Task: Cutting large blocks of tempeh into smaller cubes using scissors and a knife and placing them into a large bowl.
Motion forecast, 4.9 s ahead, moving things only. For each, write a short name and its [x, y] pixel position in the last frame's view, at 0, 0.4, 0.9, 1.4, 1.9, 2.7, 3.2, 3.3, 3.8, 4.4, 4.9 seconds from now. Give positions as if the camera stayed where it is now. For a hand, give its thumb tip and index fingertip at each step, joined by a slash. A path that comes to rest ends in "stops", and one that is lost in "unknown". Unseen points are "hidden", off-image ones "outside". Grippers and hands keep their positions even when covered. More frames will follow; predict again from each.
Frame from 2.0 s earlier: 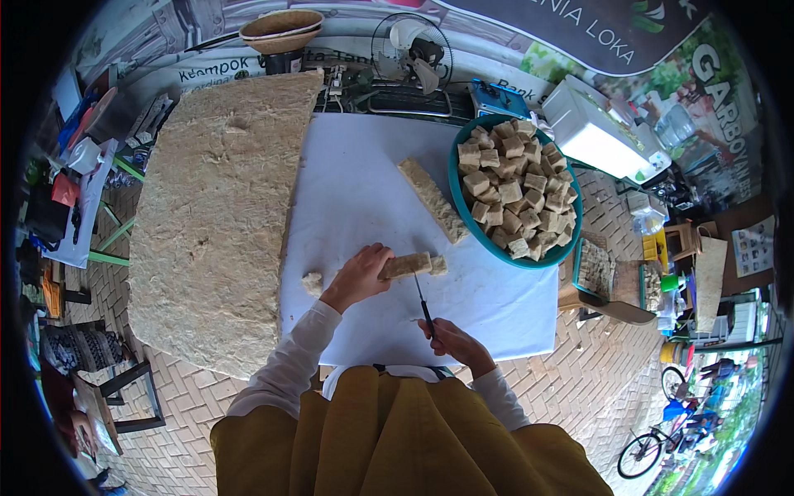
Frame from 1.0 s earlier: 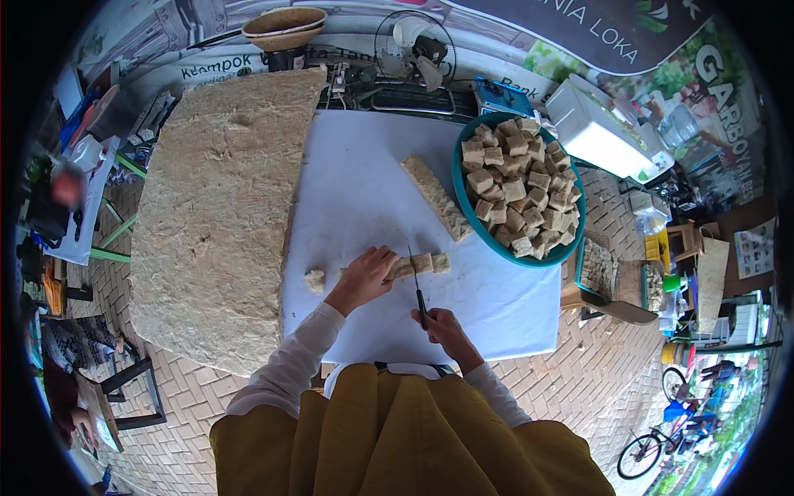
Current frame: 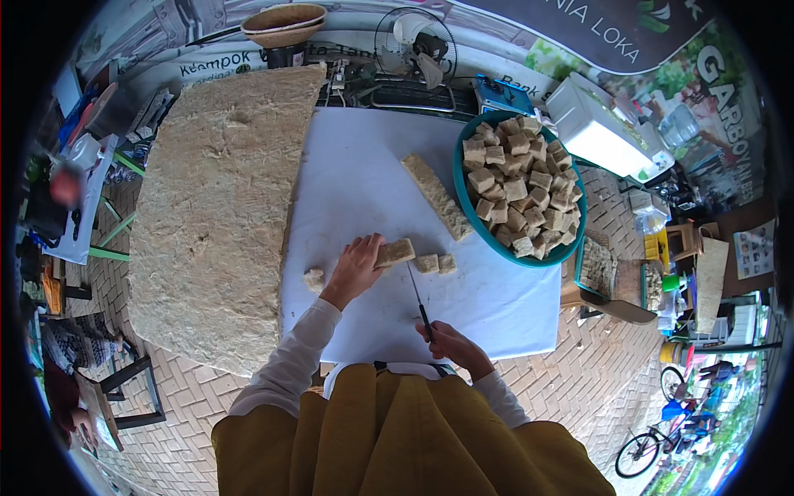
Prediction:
black and pink scissors: [422, 309] [414, 297] [415, 291] [416, 292] [418, 293] [416, 309] [413, 305] [412, 299] [413, 293] [407, 291] [405, 292]
left hand: [380, 268]/[382, 245] [390, 275]/[394, 255] [382, 278]/[388, 258] [373, 277]/[378, 257] [373, 278]/[379, 257] [376, 270]/[375, 249] [382, 276]/[383, 257] [386, 281]/[389, 261] [390, 272]/[379, 257] [383, 270]/[375, 260] [380, 265]/[371, 263]
right hand: [421, 323]/[426, 336] [408, 314]/[419, 328] [412, 306]/[422, 324] [410, 309]/[426, 326] [411, 311]/[428, 328] [419, 326]/[425, 341] [416, 322]/[418, 334] [414, 317]/[417, 330] [410, 312]/[420, 328] [403, 305]/[415, 324] [398, 307]/[416, 325]

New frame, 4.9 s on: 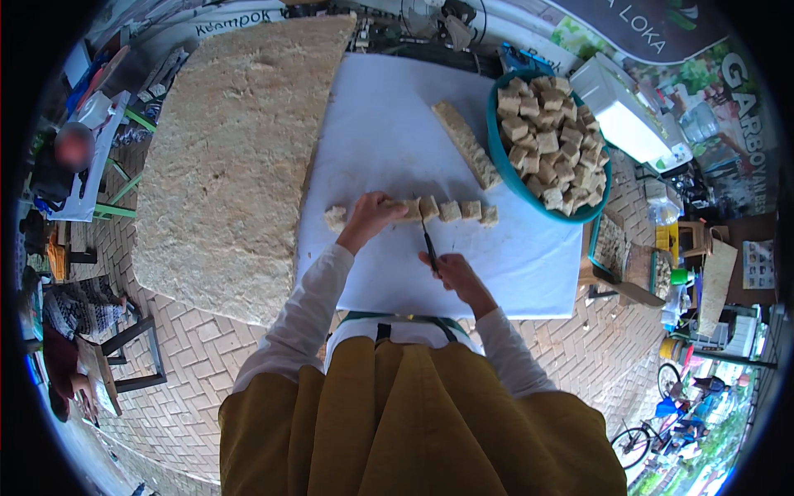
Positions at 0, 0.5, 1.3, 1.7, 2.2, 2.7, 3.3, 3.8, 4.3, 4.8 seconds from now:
black and pink scissors: [428, 239] [429, 240] [437, 252] [419, 245] [418, 243] [417, 241] [417, 242] [422, 258] stops
short tempeh strip: [401, 211] [401, 210] [387, 199] [406, 210] [407, 216] [401, 212] [397, 210] [412, 202] hidden hidden
handful of tempeh cubes: [470, 211] [470, 211] [470, 211] [470, 211] [470, 211] [470, 211] [470, 211] [470, 211] [476, 215] [489, 225]
left hand: [405, 209]/[394, 208] [407, 208]/[396, 208] [386, 195]/[383, 198] [403, 209]/[400, 206] [407, 215]/[405, 212] [404, 210]/[402, 209] [399, 209]/[393, 207] [414, 210]/[413, 194] [426, 219]/[449, 195] [431, 216]/[446, 202]
right hand: [420, 255]/[436, 276] [422, 259]/[446, 272] [432, 268]/[448, 287] [418, 262]/[424, 281] [415, 258]/[426, 280] [408, 258]/[428, 279] [411, 263]/[435, 276] [452, 252]/[462, 236] [471, 225]/[467, 203] [481, 233]/[474, 213]

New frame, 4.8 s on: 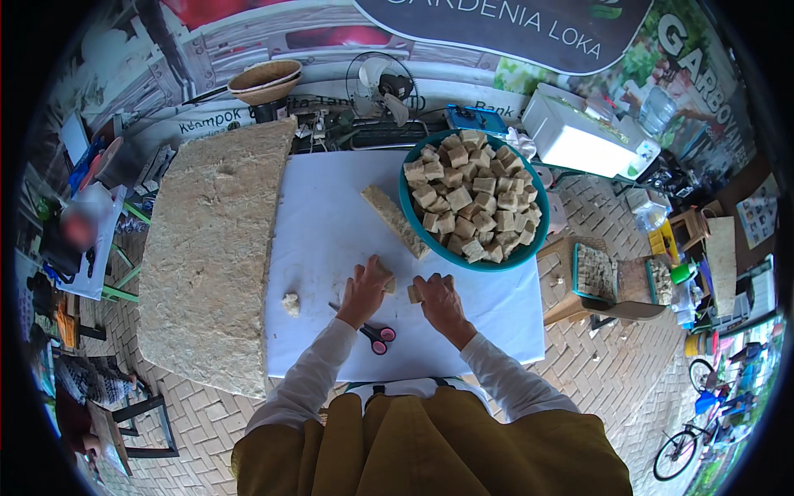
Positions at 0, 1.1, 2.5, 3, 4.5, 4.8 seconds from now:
black and pink scissors: [370, 332] [370, 332] [370, 332] [370, 332] [370, 331] [393, 322]
long tempeh strip: [395, 221] [395, 221] [395, 221] [392, 221] [335, 256] [320, 262]
handful of tempeh cubes: [383, 278] [470, 172] hidden hidden hidden hidden
handful of tempeh cubes: [422, 291] [508, 167] hidden hidden hidden hidden
left hand: [380, 292]/[391, 277] [483, 191]/[485, 164] [317, 241]/[320, 226] [286, 268]/[289, 245] [329, 264]/[337, 245] [314, 272]/[317, 253]
right hand: [427, 299]/[415, 283] [503, 165]/[499, 154] [411, 273]/[423, 257] [410, 260]/[432, 250] [396, 346]/[403, 337] [410, 342]/[423, 335]

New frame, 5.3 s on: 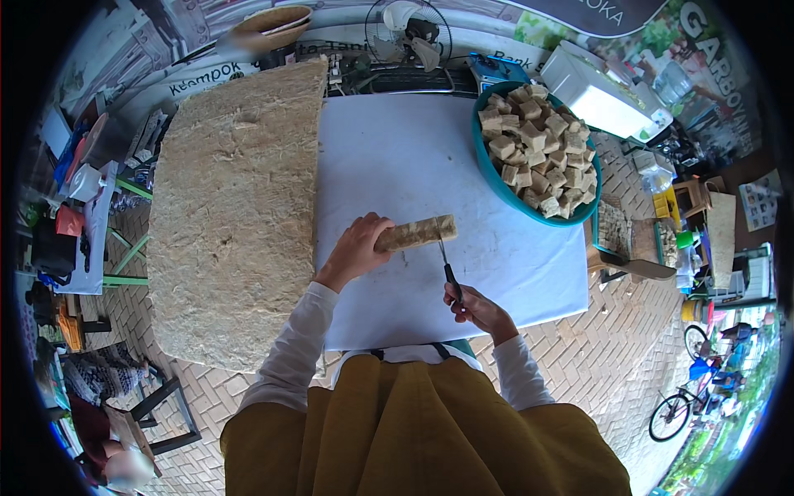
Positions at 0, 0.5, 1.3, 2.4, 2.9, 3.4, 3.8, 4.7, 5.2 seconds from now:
black and pink scissors: [448, 270] [443, 269] [443, 269] [441, 269] [438, 270] [438, 271] [433, 276] [430, 255] [427, 257]
long tempeh strip: [403, 236] [398, 234] [399, 239] [394, 232] [394, 228] [394, 227] [383, 219] [399, 228] [392, 228]
left hand: [388, 249]/[390, 226] [422, 266]/[409, 254] [426, 239]/[423, 242] [395, 230]/[390, 236] [401, 231]/[390, 229] [403, 229]/[393, 229] [385, 219]/[383, 223] [403, 230]/[404, 233] [391, 223]/[385, 227]
right hand: [456, 286]/[442, 296] [444, 289]/[437, 295] [439, 288]/[435, 298] [434, 284]/[443, 303] [430, 285]/[444, 305] [430, 286]/[447, 308] [434, 292]/[435, 312] [427, 273]/[431, 291] [418, 276]/[433, 296]

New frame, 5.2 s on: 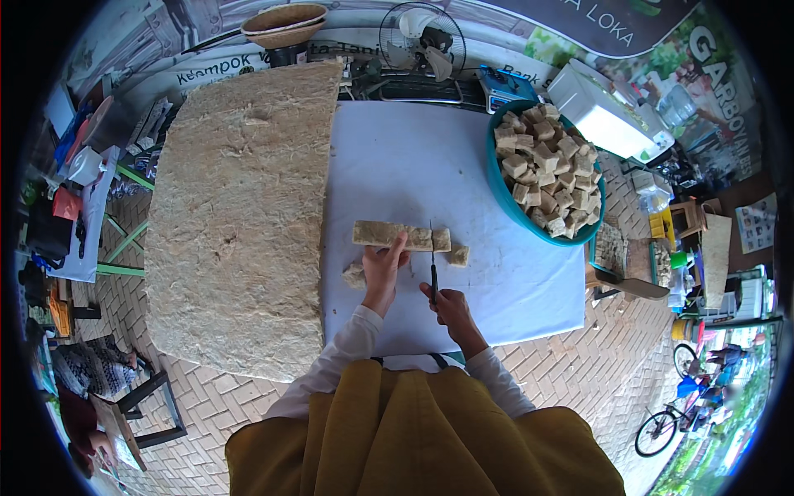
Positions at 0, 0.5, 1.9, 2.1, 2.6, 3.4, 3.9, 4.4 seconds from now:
black and pink scissors: [433, 268] [434, 271] [420, 274] [423, 268] [419, 267] [416, 270] [416, 270] [417, 278]
long tempeh strip: [399, 237] [395, 237] [393, 234] [396, 238] [387, 237] [383, 239] [383, 238] [374, 226]
left hand: [399, 232]/[391, 235] [373, 227]/[367, 235] [367, 234]/[365, 236] [370, 235]/[368, 238] [369, 237]/[366, 245] [371, 238]/[364, 244] [371, 235]/[362, 241] [357, 227]/[355, 237]

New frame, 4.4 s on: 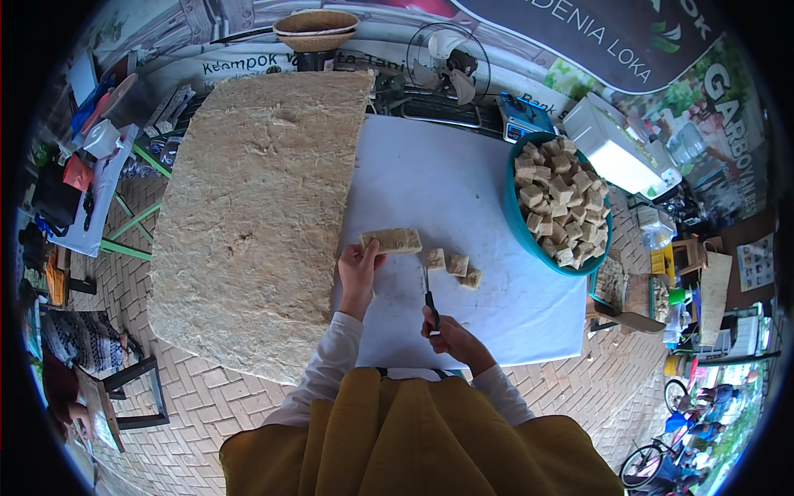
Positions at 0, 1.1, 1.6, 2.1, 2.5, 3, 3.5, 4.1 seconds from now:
black and pink scissors: [428, 295] [421, 280] [415, 281] [415, 296] [415, 284] [418, 280] [411, 281] [409, 284]
long tempeh strip: [391, 241] [399, 251] [390, 251] [392, 242] [404, 248] [408, 252] [395, 251] [387, 246]
left hand: [374, 240]/[371, 249] [390, 250]/[385, 257] [386, 249]/[376, 255] [381, 242]/[381, 249] [397, 246]/[396, 251] [405, 251]/[403, 254] [388, 246]/[383, 252] [377, 244]/[374, 248]
right hand: [428, 309]/[430, 330] [411, 296]/[421, 315] [407, 298]/[421, 318] [415, 310]/[419, 330] [407, 302]/[417, 323] [407, 297]/[417, 316] [399, 300]/[418, 319] [401, 303]/[417, 323]

